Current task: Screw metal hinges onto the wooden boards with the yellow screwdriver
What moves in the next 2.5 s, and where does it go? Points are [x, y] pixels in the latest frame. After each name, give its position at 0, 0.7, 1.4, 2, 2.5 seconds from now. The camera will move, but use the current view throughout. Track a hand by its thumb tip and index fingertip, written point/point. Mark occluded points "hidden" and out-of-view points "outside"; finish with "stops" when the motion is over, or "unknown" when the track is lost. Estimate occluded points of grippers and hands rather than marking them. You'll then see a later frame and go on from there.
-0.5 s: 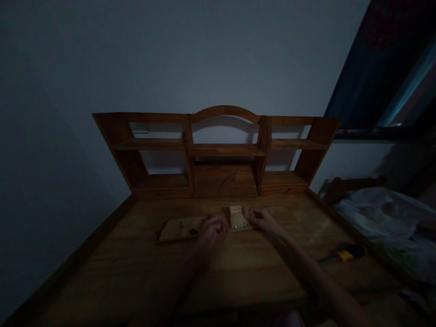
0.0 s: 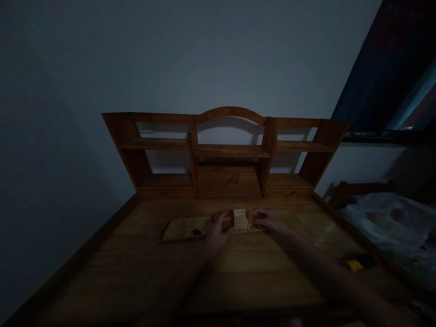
small wooden board with metal hinge: [241, 220] [247, 230] [242, 218] [246, 245] [246, 245]
left hand: [235, 228]/[231, 213] [238, 233]/[239, 231] [236, 227]/[237, 225] [239, 243]/[242, 221] [229, 235]/[226, 212]

